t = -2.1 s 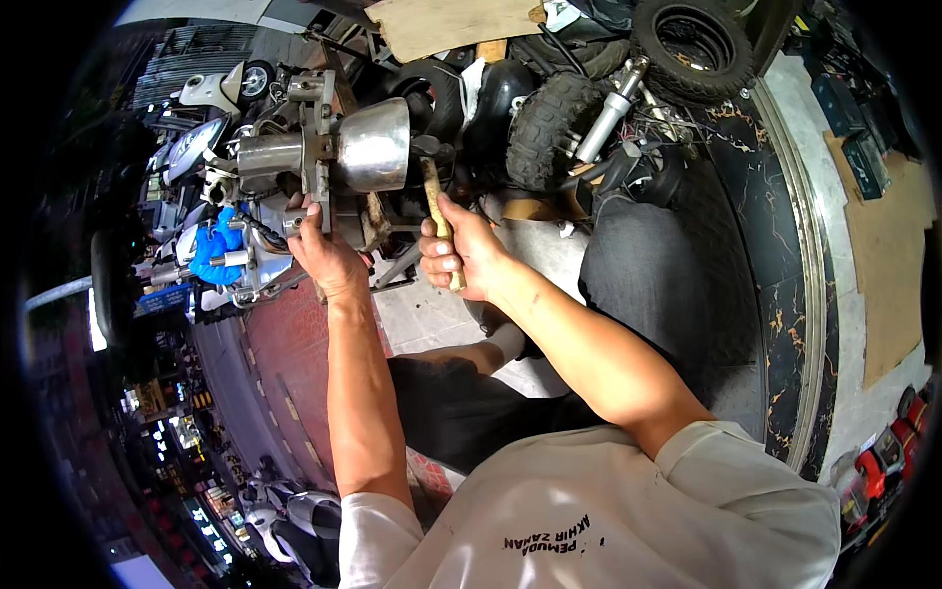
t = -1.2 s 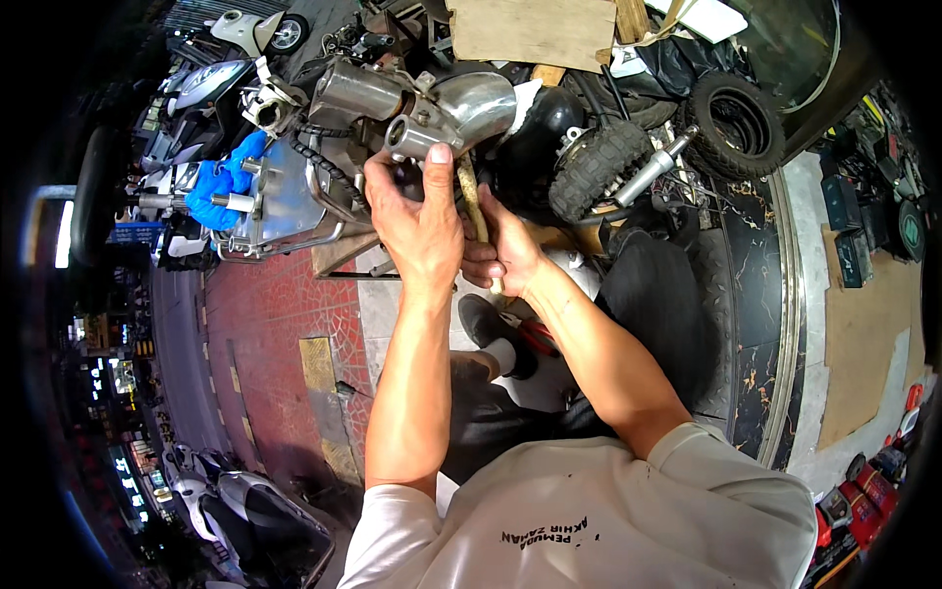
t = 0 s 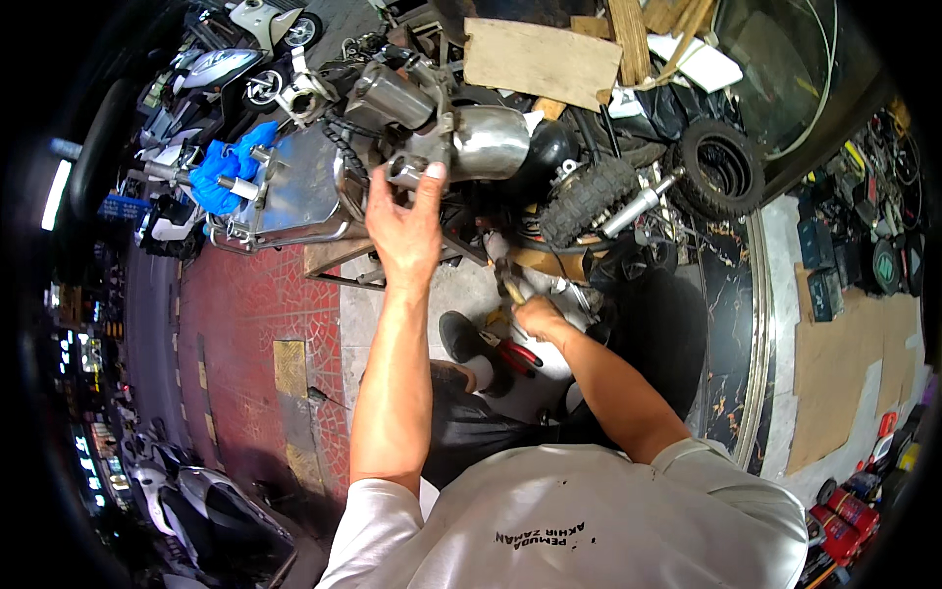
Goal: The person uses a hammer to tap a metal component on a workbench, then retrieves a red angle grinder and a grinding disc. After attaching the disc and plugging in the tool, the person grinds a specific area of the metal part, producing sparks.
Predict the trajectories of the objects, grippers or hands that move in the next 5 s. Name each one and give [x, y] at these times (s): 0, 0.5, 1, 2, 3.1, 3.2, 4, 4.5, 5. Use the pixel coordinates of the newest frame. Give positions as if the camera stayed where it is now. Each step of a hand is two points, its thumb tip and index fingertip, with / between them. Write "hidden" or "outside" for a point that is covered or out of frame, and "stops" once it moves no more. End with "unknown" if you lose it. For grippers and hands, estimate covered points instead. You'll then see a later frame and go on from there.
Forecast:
ball-peen hammer with wooden handle: [512, 289] [524, 312] [479, 304] stops
left hand: [435, 164]/[406, 162] [423, 180]/[400, 171] [438, 178]/[409, 173] [442, 177]/[412, 171] [447, 173]/[417, 177] [446, 173]/[417, 177] [423, 167]/[406, 160] [423, 184]/[395, 178] [389, 141]/[327, 132]
right hand: [513, 305]/[523, 326] [538, 329]/[545, 341] [531, 243]/[524, 257] [515, 262]/[509, 281] [548, 204]/[515, 224] [558, 184]/[517, 203] [532, 100]/[503, 103] [532, 112]/[502, 116] [529, 117]/[501, 118]

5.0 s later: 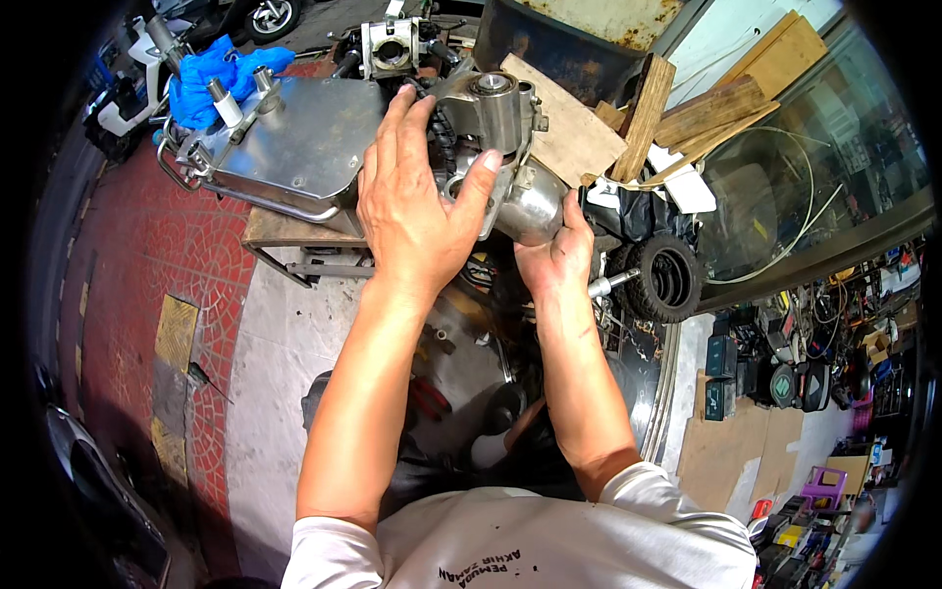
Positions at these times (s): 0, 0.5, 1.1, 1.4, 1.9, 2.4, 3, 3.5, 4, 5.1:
left hand: [494, 155]/[427, 99] [517, 191]/[431, 99] [512, 206]/[442, 120] [507, 201]/[442, 155] [492, 196]/[448, 178] [500, 193]/[452, 176] [505, 193]/[459, 171] [505, 195]/[459, 171] [502, 191]/[452, 178] [547, 213]/[494, 200]
right hand: [576, 189]/[548, 176] [582, 190]/[557, 172] [572, 181]/[545, 171] [576, 180]/[550, 167] [570, 185]/[541, 169] [588, 123]/[593, 123] [501, 63]/[525, 45] [535, 46]/[552, 35] [611, 157]/[626, 161] [569, 239]/[568, 255]

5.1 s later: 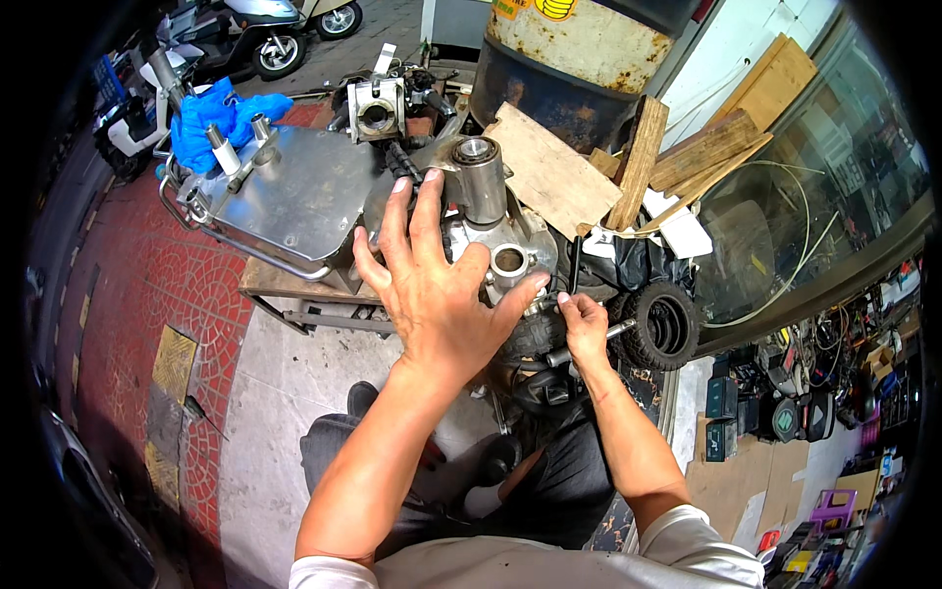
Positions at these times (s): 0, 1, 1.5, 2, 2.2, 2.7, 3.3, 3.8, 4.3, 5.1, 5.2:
steel fork clamp assembly with headlight shell: [495, 236] [495, 239] [482, 233] [482, 233] [482, 233] [491, 236] [475, 239] [462, 239] [468, 240] [476, 234] [479, 234]
left hand: [531, 280]/[477, 269] [476, 264]/[457, 243] [511, 304]/[509, 282] [488, 322]/[477, 338] [431, 251]/[470, 279] [439, 232]/[484, 249] [351, 207]/[467, 230] [365, 198]/[435, 204] [379, 198]/[437, 200] [388, 194]/[473, 234] [387, 194]/[466, 231]
right hand: [561, 295]/[560, 312] [547, 303]/[548, 319] [531, 324]/[541, 328] [544, 316]/[554, 319] [537, 318]/[546, 321] [421, 427]/[430, 422] [431, 450]/[438, 448] [428, 441]/[437, 442] [429, 436]/[439, 435] [563, 245]/[531, 233] [561, 237]/[533, 230]

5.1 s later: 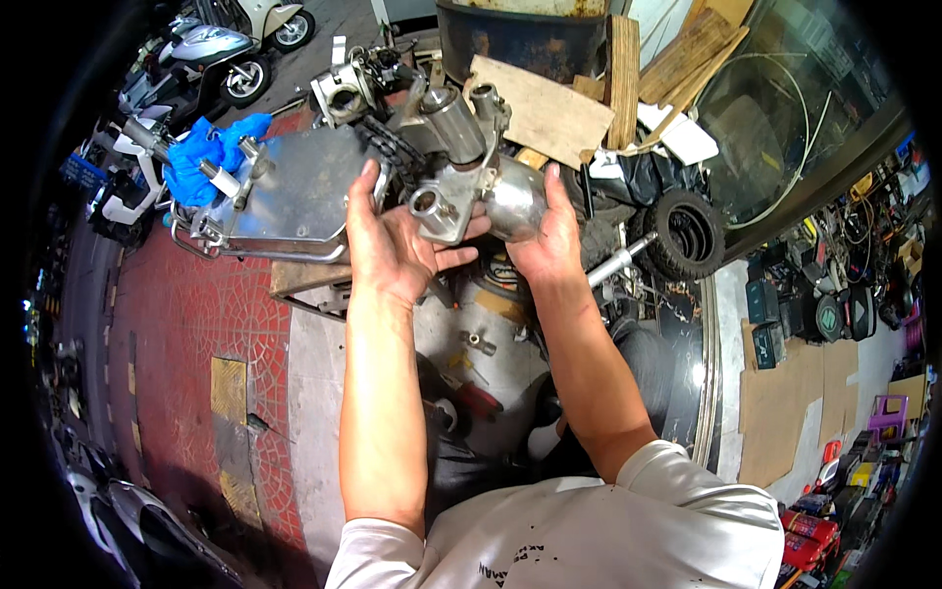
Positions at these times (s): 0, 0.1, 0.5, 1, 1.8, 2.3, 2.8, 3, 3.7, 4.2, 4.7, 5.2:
steel fork clamp assembly with headlight shell: [468, 180] [472, 179] [482, 174] [469, 174] [476, 172] [479, 174] [467, 170] [459, 167] [449, 156] [450, 164] [460, 172] [461, 174]
left hand: [371, 164]/[463, 178] [370, 164]/[456, 178] [370, 166]/[447, 174] [361, 173]/[455, 169] [361, 171]/[463, 168] [362, 172]/[464, 172] [355, 176]/[451, 167] [349, 175]/[441, 168] [347, 177]/[407, 164] [346, 179]/[416, 164] [354, 177]/[430, 165] [358, 177]/[438, 162]
right hand: [555, 169]/[522, 166] [551, 162]/[524, 163] [558, 156]/[537, 156] [551, 157]/[519, 159] [559, 153]/[536, 153] [553, 154]/[531, 154] [548, 156]/[525, 156] [543, 152]/[522, 155] [552, 193]/[525, 216] [616, 213]/[621, 208] [629, 203]/[622, 212] [619, 206]/[611, 215]

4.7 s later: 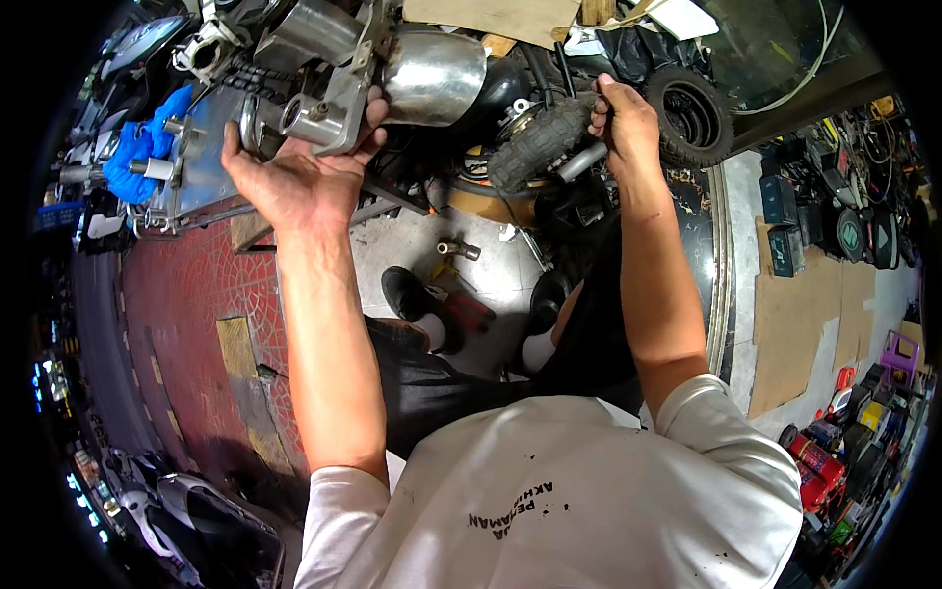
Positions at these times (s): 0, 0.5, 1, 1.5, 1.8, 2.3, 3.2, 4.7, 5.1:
ball-peen hammer with wooden handle: [453, 249] [453, 249] [453, 249] [453, 249] [453, 249] [453, 249] hidden hidden outside
left hand: [233, 126]/[330, 77] [238, 124]/[336, 71] [234, 128]/[349, 76] [238, 127]/[360, 77] [236, 128]/[365, 81] [245, 106]/[354, 68] [257, 101]/[374, 64] [258, 98]/[346, 55] [258, 96]/[344, 55]
right hand: [603, 76]/[596, 88] [590, 80]/[583, 92] [584, 85]/[581, 99] [579, 87]/[576, 102] [573, 88]/[572, 104] [486, 189]/[498, 193] [462, 249]/[461, 258] outside outside

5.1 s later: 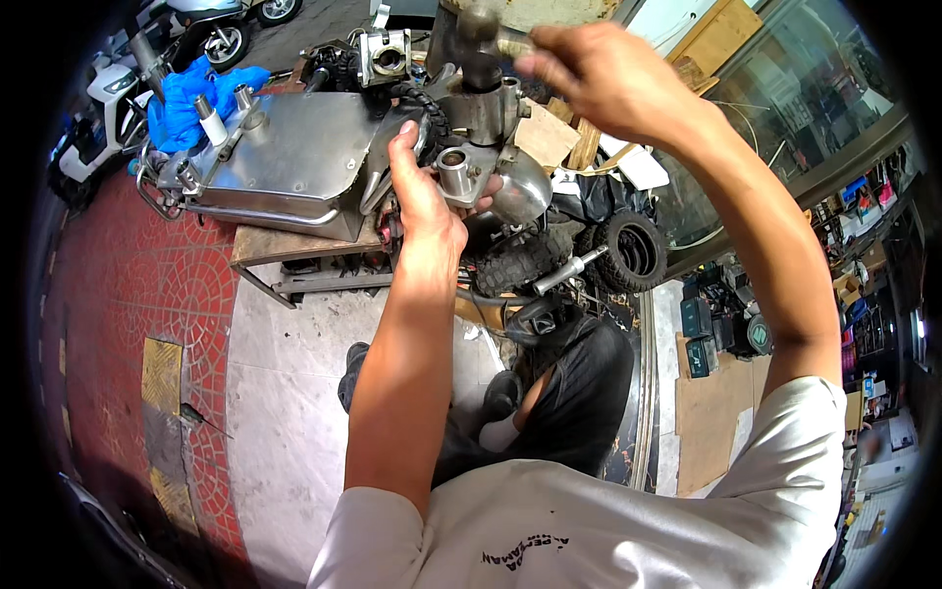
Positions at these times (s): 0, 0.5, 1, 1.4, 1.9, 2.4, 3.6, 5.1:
ball-peen hammer with wooden handle: [523, 52] [518, 6] outside [502, 13] [523, 24] [568, 99] [536, 85] [538, 71]
steel fork clamp assembly with headlight shell: [484, 156] [477, 158] [464, 160] [484, 158] [481, 156] [489, 159] [482, 154] [485, 150]
left hand: [407, 128]/[472, 138] [402, 128]/[469, 140] [403, 126]/[468, 139] [406, 129]/[466, 137] [402, 130]/[467, 145] [433, 113]/[488, 149] [412, 117]/[478, 149] [410, 118]/[449, 116]
right hand: [517, 52]/[539, 44] [533, 22]/[556, 33] outside [512, 10]/[517, 8] [511, 28]/[529, 51] [534, 73]/[530, 93] [503, 63]/[503, 79] [508, 70]/[515, 82]

